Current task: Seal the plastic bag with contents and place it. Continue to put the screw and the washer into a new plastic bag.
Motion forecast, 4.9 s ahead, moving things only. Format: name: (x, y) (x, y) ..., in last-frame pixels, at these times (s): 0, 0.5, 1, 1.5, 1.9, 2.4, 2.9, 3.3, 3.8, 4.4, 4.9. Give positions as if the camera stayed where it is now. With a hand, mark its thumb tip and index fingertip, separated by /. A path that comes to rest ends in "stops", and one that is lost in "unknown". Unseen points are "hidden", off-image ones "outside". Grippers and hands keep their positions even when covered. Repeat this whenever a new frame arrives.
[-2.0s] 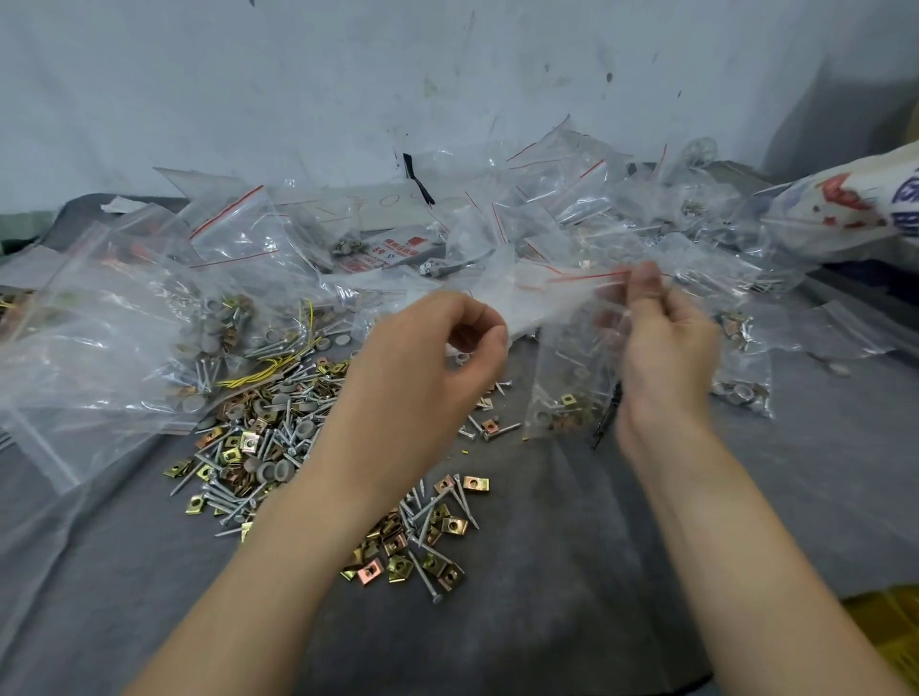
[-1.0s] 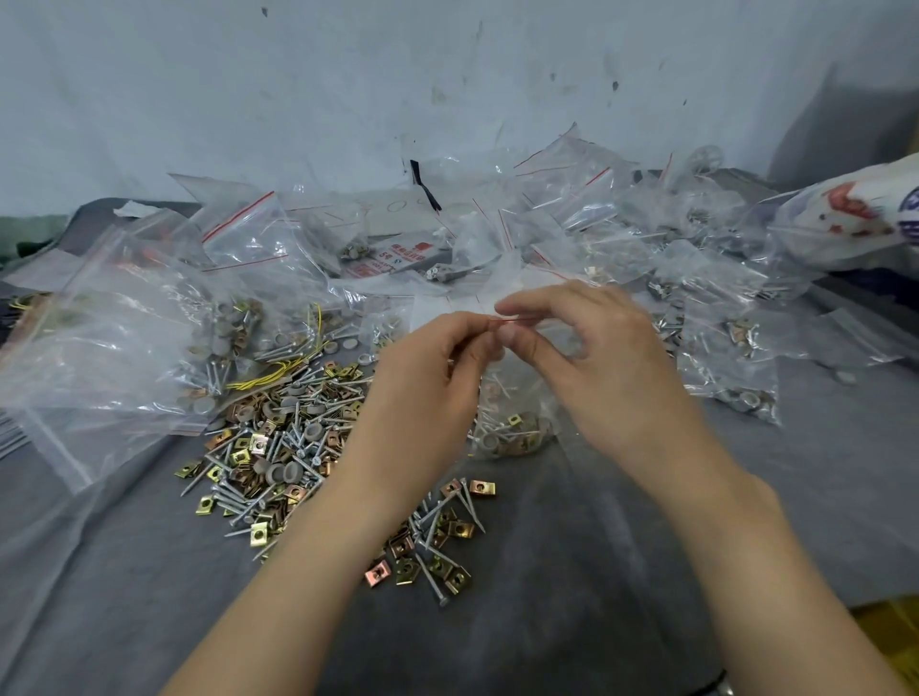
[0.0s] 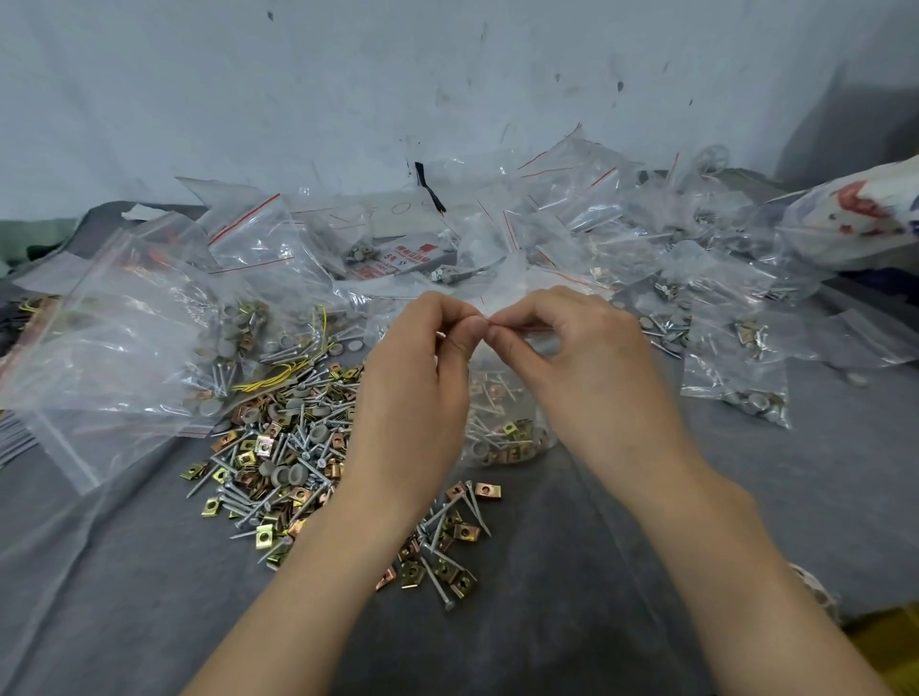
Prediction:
clear zip bag filled with hardware: (505, 396) (497, 391) (490, 396) (463, 386) (480, 379) (237, 192) hidden hidden hidden hidden hidden
clear zip bag with red seal: hidden hidden hidden hidden hidden hidden hidden (447, 320) (445, 322) (555, 307) (498, 333)
left hand: (477, 317)/(482, 326) (477, 322)/(475, 334) (463, 320)/(477, 334) (406, 292)/(421, 309) (426, 299)/(435, 319) (120, 100)/(145, 114) (442, 316)/(425, 291) (402, 301)/(397, 282) (403, 284)/(406, 289) (539, 341)/(548, 353) (465, 293)/(505, 329)
right hand: (485, 327)/(487, 326) (490, 323)/(494, 323) (481, 329)/(483, 330) (491, 325)/(504, 325) (518, 308)/(544, 322) (556, 284)/(561, 252) (594, 305)/(594, 278) (618, 306)/(614, 284) (611, 299)/(609, 278) (600, 282)/(603, 259) (513, 317)/(512, 303)

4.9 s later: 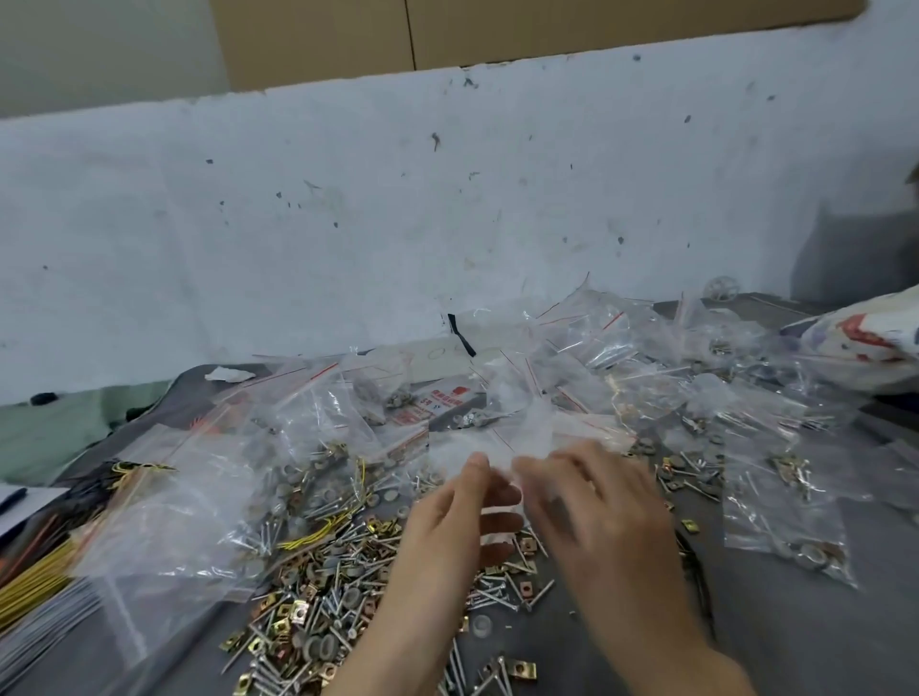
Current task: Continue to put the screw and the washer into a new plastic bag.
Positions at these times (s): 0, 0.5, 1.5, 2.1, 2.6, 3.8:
clear zip bag with red seal: (514, 495) (483, 524) (521, 511) (546, 504) (553, 510) (536, 560)
left hand: (482, 459)/(522, 488) (471, 492)/(486, 507) (490, 521)/(516, 503) (513, 489)/(522, 486) (481, 498)/(541, 539) (554, 562)/(534, 534)
right hand: (525, 482)/(524, 467) (449, 576)/(457, 476) (521, 506)/(538, 496) (575, 476)/(583, 453) (636, 445)/(617, 462) (514, 620)/(503, 506)

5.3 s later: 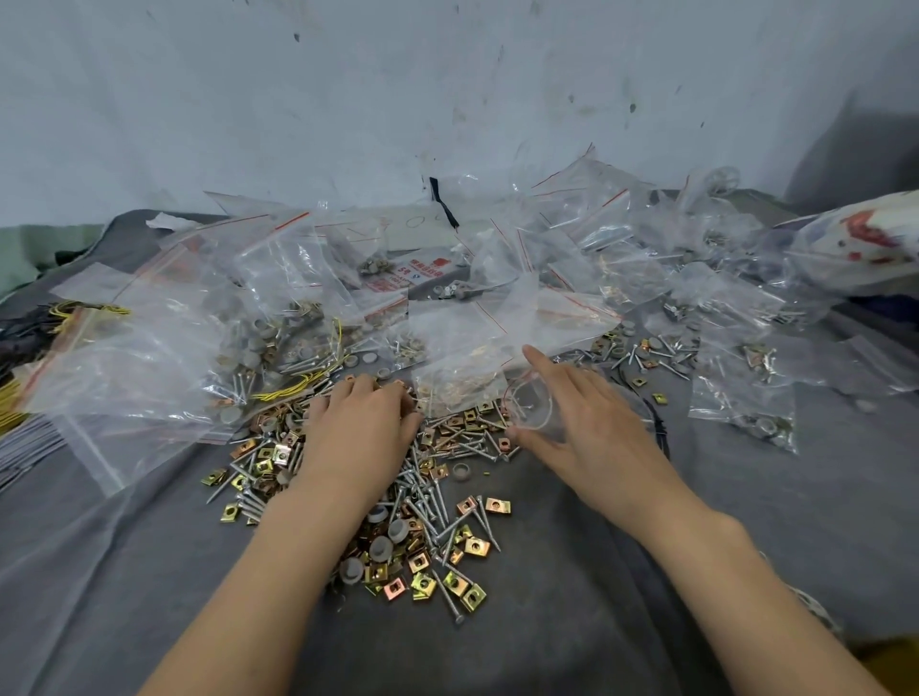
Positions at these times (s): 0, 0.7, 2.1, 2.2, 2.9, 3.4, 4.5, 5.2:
clear zip bag with red seal: (543, 413) (556, 384) (522, 388) (526, 389) (517, 388) (509, 400) (478, 406) (478, 409)
left hand: (420, 407)/(407, 399) (534, 350)/(542, 312) (390, 360)/(369, 353) (391, 356)/(371, 349) (379, 377)/(388, 381) (392, 372)/(389, 371) (359, 387)/(375, 378) (399, 444)/(397, 445)
right hand: (506, 427)/(526, 335) (511, 394)/(548, 310) (497, 399)/(519, 317) (498, 398)/(522, 318) (493, 399)/(515, 322) (480, 408)/(503, 330) (445, 426)/(466, 336) (449, 427)/(470, 340)

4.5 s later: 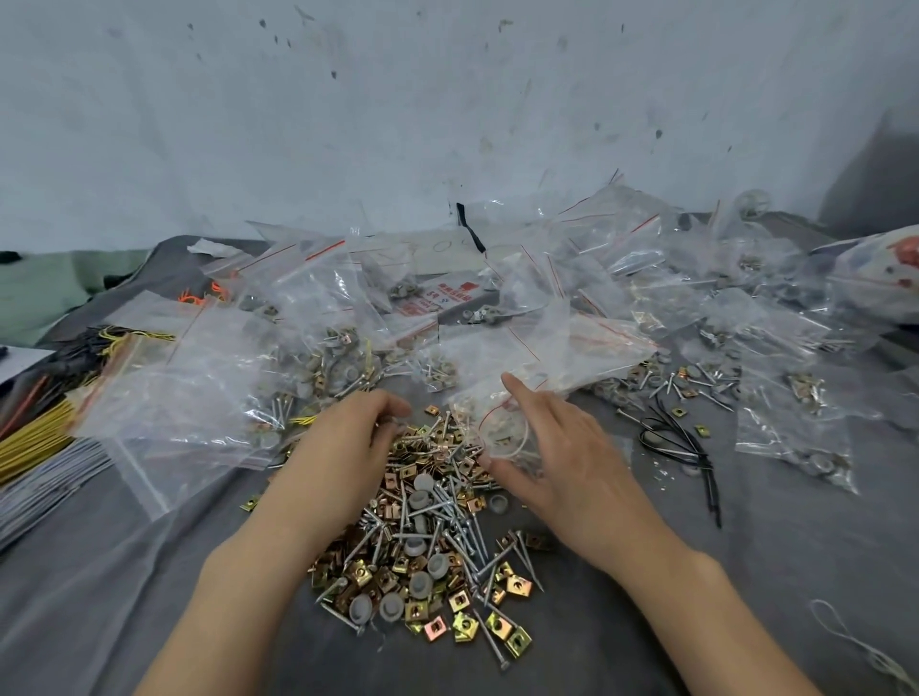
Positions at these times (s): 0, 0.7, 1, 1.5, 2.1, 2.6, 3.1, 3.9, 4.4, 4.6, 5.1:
clear zip bag with red seal: (517, 438) (516, 441) (518, 440) (525, 430) (625, 401) (585, 400) (521, 434) (595, 418) (621, 408) stops
translucent round washer: (498, 502) (498, 502) (498, 502) (498, 502) (500, 503) (498, 411) (501, 386) hidden hidden hidden hidden
left hand: (396, 415)/(410, 406) (436, 475)/(433, 475) (445, 426)/(442, 427) (480, 370)/(490, 353) (511, 492)/(510, 473) (499, 412)/(493, 410) (500, 382)/(505, 360) (467, 467)/(482, 467) (461, 584)/(469, 548) (455, 571)/(454, 556) (462, 545)/(450, 544)
right hand: (484, 458)/(503, 365) (489, 459)/(507, 369) (487, 461)/(504, 372) (492, 450)/(514, 363) (610, 351)/(628, 299) (553, 396)/(583, 316) (487, 454)/(508, 357) (575, 378)/(601, 304) (604, 356)/(628, 295) (604, 357)/(626, 297) (601, 359)/(621, 301)

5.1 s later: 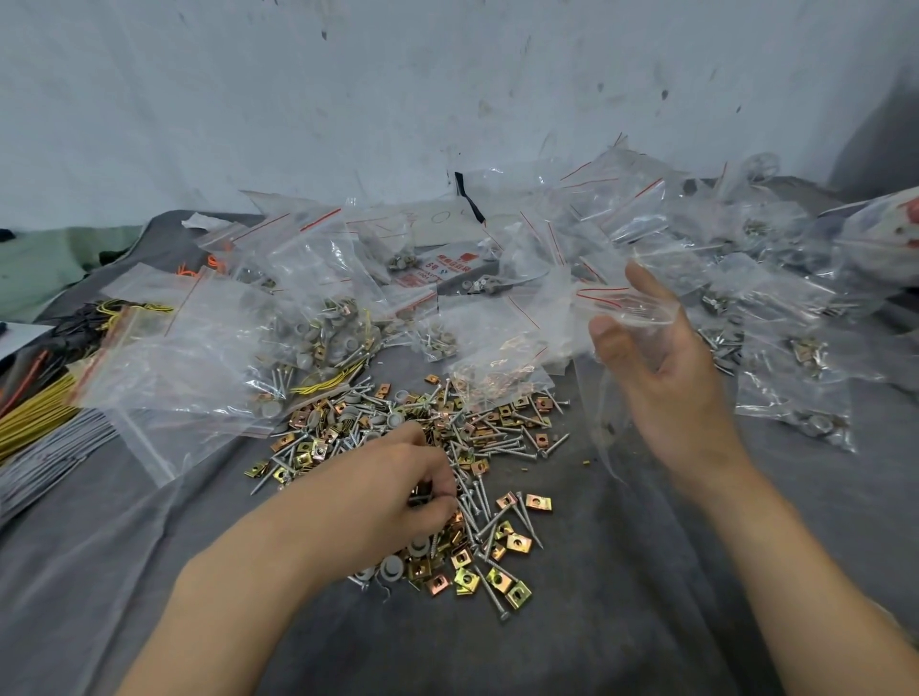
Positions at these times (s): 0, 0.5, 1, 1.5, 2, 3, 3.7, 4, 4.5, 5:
clear zip bag with red seal: (615, 370) (609, 372) (553, 387) (546, 384) (571, 383) (553, 386) (553, 386) (585, 371) (563, 384) (532, 389)
grey plastic cap washer: (419, 545) (419, 545) (419, 545) (419, 545) (419, 545) (416, 509) hidden hidden hidden hidden
left hand: (463, 505)/(451, 504) (457, 521)/(447, 508) (473, 314)/(485, 302) (481, 290)/(459, 239) (445, 459)/(442, 462) (426, 510)/(421, 505) (495, 291)/(502, 273) (465, 430)/(472, 422) (460, 444)/(451, 441) (440, 361)/(443, 372)
right hand: (600, 317)/(622, 259) (592, 319)/(614, 261) (506, 370)/(545, 288) (506, 363)/(540, 286) (540, 344)/(571, 272) (522, 355)/(556, 277) (514, 360)/(551, 283) (560, 340)/(597, 269) (530, 380)/(563, 296) (502, 395)/(531, 304)

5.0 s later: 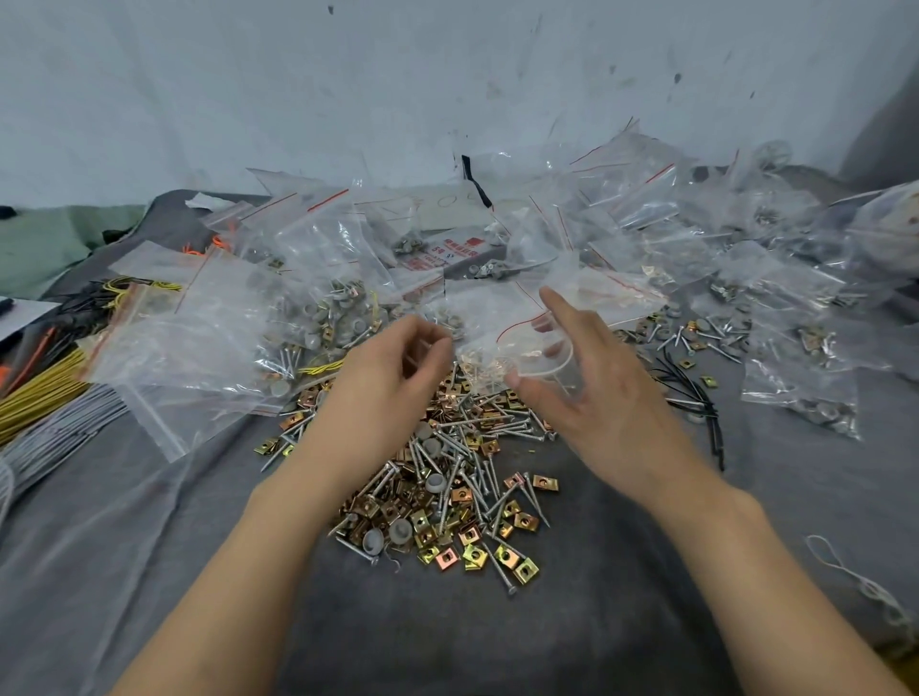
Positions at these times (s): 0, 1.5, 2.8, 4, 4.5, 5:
clear zip bag with red seal: (543, 370) (611, 346) (544, 381) (577, 370) (545, 380) (544, 376)
long silver screw: hidden hidden hidden (466, 371) (473, 296) hidden
left hand: (452, 341)/(454, 352) (473, 439)/(475, 437) (466, 300)/(475, 294) (472, 368)/(474, 374) (464, 291)/(491, 259) (472, 284)/(491, 261)
right hand: (513, 375)/(542, 286) (593, 304)/(627, 244) (504, 356)/(531, 281) (546, 330)/(573, 260) (507, 355)/(536, 280) (506, 356)/(536, 283)

